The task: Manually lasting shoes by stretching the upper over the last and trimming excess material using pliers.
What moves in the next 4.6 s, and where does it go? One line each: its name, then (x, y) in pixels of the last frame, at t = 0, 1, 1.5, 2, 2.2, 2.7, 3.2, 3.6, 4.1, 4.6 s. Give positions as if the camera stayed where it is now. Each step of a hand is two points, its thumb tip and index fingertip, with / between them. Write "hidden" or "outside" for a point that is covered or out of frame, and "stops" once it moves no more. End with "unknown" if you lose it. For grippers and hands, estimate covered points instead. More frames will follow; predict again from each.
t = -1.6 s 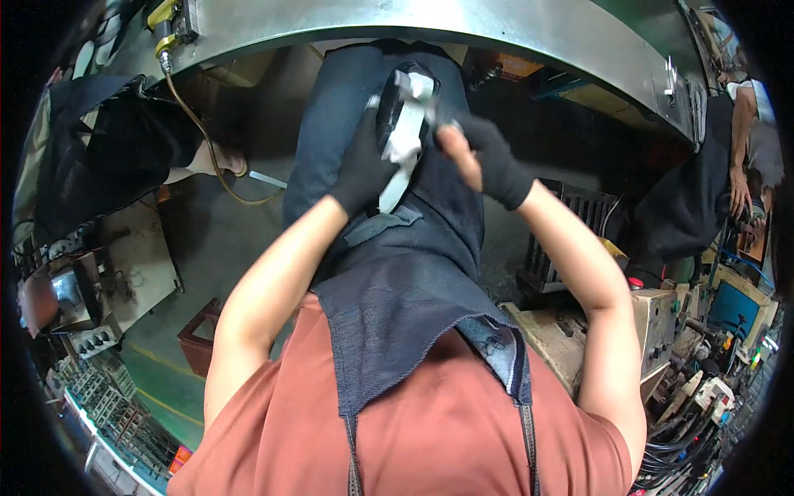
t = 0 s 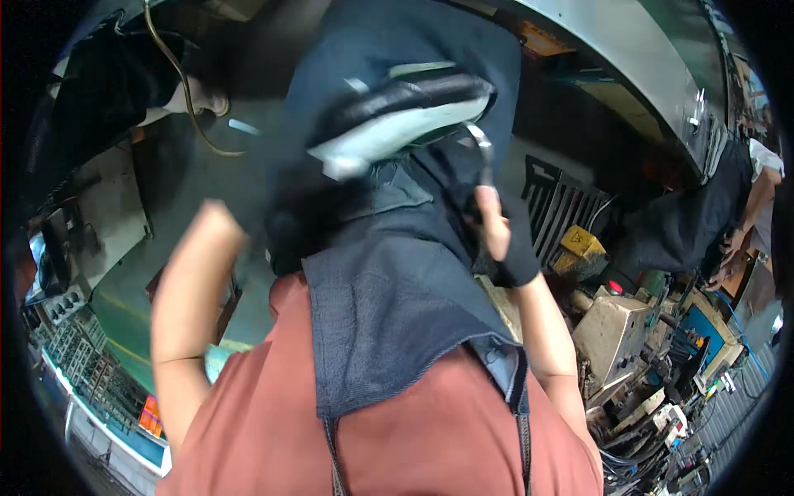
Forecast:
metal lasting pliers: (483, 167) (453, 133) (430, 136) (496, 117) (518, 135) (415, 198) (503, 149) (491, 107) (487, 71) (451, 154)
black shoe on last: (399, 122) (432, 83) (420, 79) (445, 93) (443, 93) (446, 92) (443, 95) (453, 96) (446, 89) outside
left hand: (368, 154)/(362, 75) (416, 118)/(397, 84) (420, 80)/(428, 60) (436, 82)/(435, 77) (455, 89)/(436, 50) (445, 147)/(433, 80) (448, 155)/(414, 55) (456, 141)/(424, 56) (449, 133)/(412, 48) outside
right hand: (483, 184)/(473, 196) (467, 147)/(489, 134) (444, 165)/(454, 161) (502, 141)/(518, 142) (521, 160)/(542, 159) (447, 200)/(473, 169) (500, 171)/(497, 186) (490, 136)/(495, 153) (497, 92)/(483, 125) (456, 152)/(432, 175)

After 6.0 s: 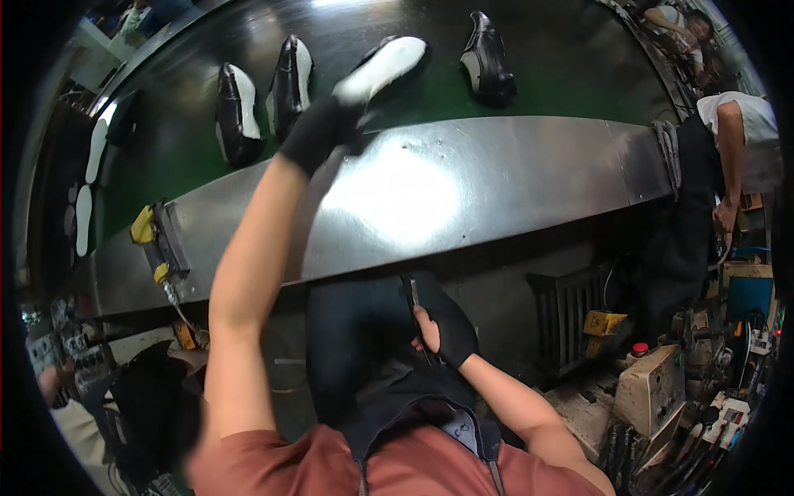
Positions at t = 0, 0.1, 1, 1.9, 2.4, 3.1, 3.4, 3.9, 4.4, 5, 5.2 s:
metal lasting pliers: (416, 310) (421, 310) (406, 383) hidden hidden (411, 425) (406, 436) (447, 451) (461, 407) (390, 426) (384, 427)
black shoe on last: (378, 69) (363, 162) (397, 431) (414, 437) (408, 426) (379, 416) (386, 441) (408, 452) stops
left hand: (356, 102)/(365, 96) (320, 215)/(298, 168) (359, 335)/(410, 333) (362, 440)/(405, 398) (418, 448)/(398, 424) (350, 368)/(354, 338) (409, 446)/(362, 392) (418, 477)/(416, 458) (408, 461)/(405, 441) (412, 453)/(391, 432) (413, 453)/(392, 425)
right hand: (417, 305)/(414, 323) (423, 310)/(418, 316) (422, 384)/(400, 390) (444, 463)/(444, 443) (437, 461)/(435, 446) (416, 438)/(420, 432) (417, 457)/(423, 452) (445, 466)/(449, 453) (462, 434)/(465, 412) (408, 466)/(394, 434) (400, 465)/(384, 433)

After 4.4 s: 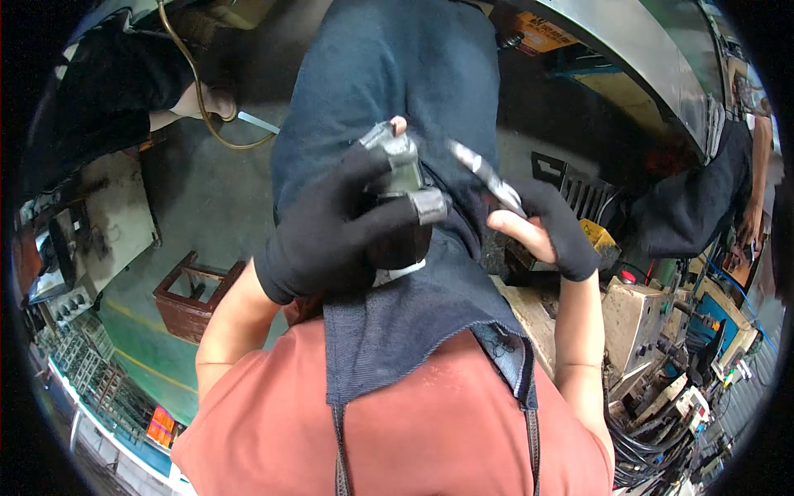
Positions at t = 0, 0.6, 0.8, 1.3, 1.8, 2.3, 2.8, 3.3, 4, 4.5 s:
metal lasting pliers: (494, 184) (411, 129) (403, 124) (438, 115) (481, 81) (455, 75) (455, 83) (439, 74) (449, 88) (478, 142)
black shoe on last: (399, 211) (404, 209) (400, 210) (401, 187) (410, 87) (423, 85) (413, 79) (417, 81) (420, 80) (413, 90)
left hand: (406, 228)/(421, 176) (405, 231)/(396, 162) (405, 232)/(392, 167) (370, 150)/(409, 121) (414, 91)/(378, 55) (410, 94)/(393, 54) (404, 40)/(396, 42) (408, 108)/(377, 63) (426, 137)/(386, 81) (413, 83)/(397, 52)
right hand: (487, 225)/(490, 201) (412, 226)/(404, 159) (400, 216)/(389, 150) (425, 163)/(423, 131) (489, 73)/(461, 99) (463, 82)/(499, 111) (465, 79)/(467, 126) (454, 90)/(457, 102) (453, 102)/(458, 134) (486, 153)/(472, 175)

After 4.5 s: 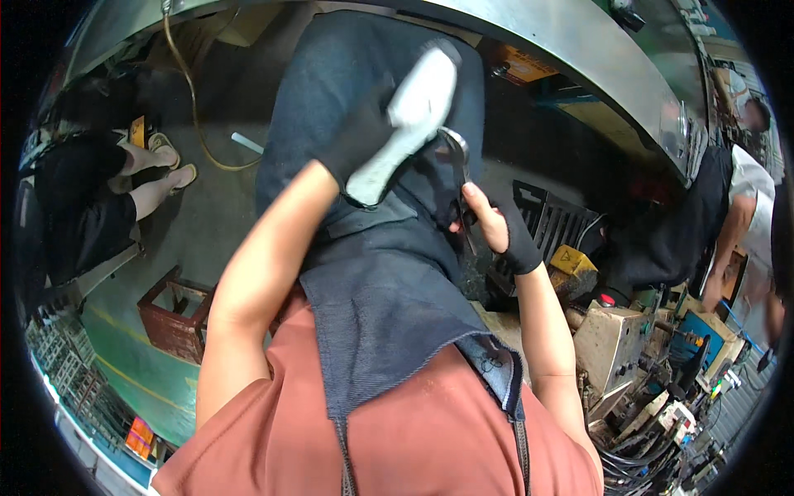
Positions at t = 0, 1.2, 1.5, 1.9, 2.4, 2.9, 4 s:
metal lasting pliers: (462, 176) (399, 162) (463, 143) (463, 136) (501, 157) (504, 200) (435, 155)
black shoe on last: (403, 124) (410, 101) (423, 117) (439, 121) (447, 125) (432, 122) outside
left hand: (404, 117)/(391, 86) (396, 105)/(393, 99) (406, 74)/(437, 99) (424, 79)/(451, 101) (460, 115)/(430, 84) (429, 87)/(433, 97) outside
right hand: (468, 187)/(455, 206) (423, 165)/(445, 161) (469, 150)/(477, 178) (469, 153)/(491, 152) (509, 177)/(525, 186) (507, 210)/(501, 228) (439, 158)/(418, 189)

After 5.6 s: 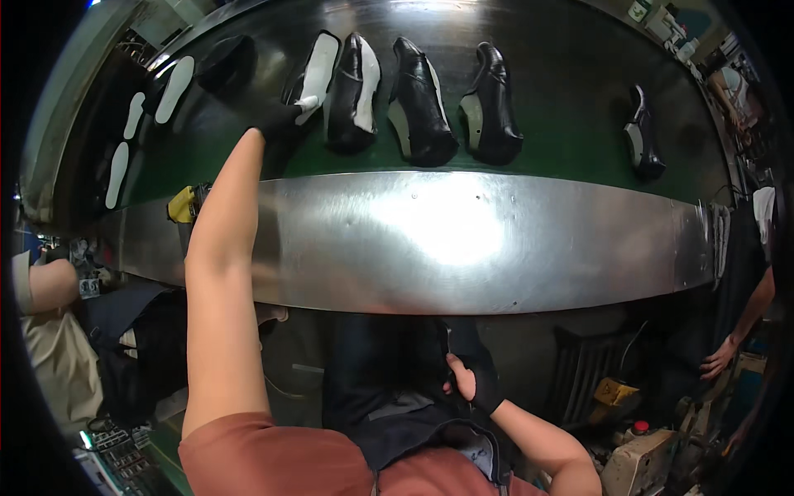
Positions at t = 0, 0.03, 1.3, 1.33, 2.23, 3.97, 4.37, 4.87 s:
metal lasting pliers: (448, 351) (448, 349) (438, 406) (429, 408) (410, 377) (435, 418) (449, 365) (452, 376)
black shoe on last: (313, 77) (310, 75) (385, 421) (387, 417) (387, 404) (401, 400) (410, 395) (412, 407)
left hand: (311, 101)/(292, 99) (308, 101)/(294, 103) (391, 352)/(412, 338) (378, 338)/(408, 331) (370, 323)/(408, 323) (374, 356)/(404, 352) (411, 381)/(398, 348) (412, 385)/(404, 354)
right hand: (450, 354)/(445, 376) (448, 355)/(443, 377) (435, 422)/(422, 414) (427, 426)/(413, 417) (410, 392)/(404, 394) (424, 434)/(422, 435) (454, 366)/(442, 377) (455, 391)/(472, 386)

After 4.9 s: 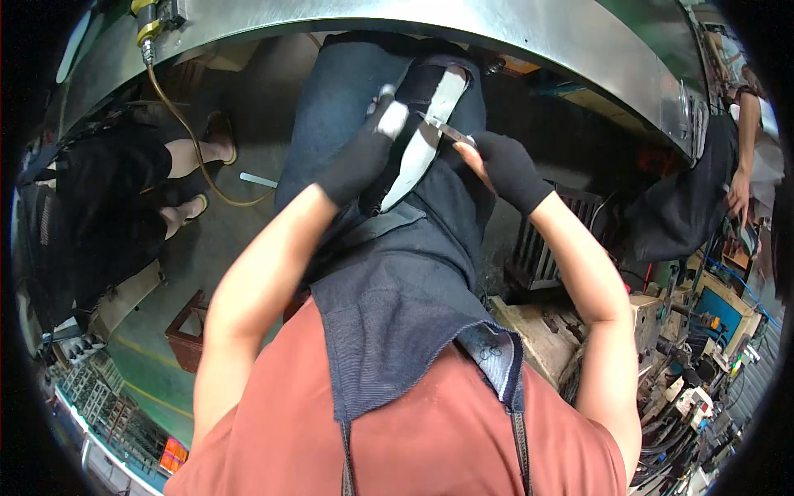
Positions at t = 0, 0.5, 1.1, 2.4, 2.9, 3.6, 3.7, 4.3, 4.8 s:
metal lasting pliers: (452, 133) (479, 132) (471, 195) (461, 178) (442, 147) (442, 169) (431, 160) (426, 163) (452, 137)
black shoe on last: (419, 134) (425, 123) (430, 136) (416, 135) (406, 130) (435, 136) (429, 128) (394, 104) (424, 143)
left hand: (406, 132)/(393, 102) (420, 124)/(386, 84) (406, 175)/(382, 145) (405, 174)/(378, 129) (403, 142)/(372, 98) (428, 191)/(386, 125) (415, 179)/(383, 119) (385, 122)/(366, 94) (394, 90)/(427, 105)
right hand: (458, 148)/(474, 154) (487, 155)/(505, 158) (472, 201)/(475, 225) (472, 197)/(471, 203) (456, 169)/(478, 180) (459, 181)/(481, 187) (445, 173)/(474, 174) (437, 188)/(458, 178) (458, 156)/(470, 175)

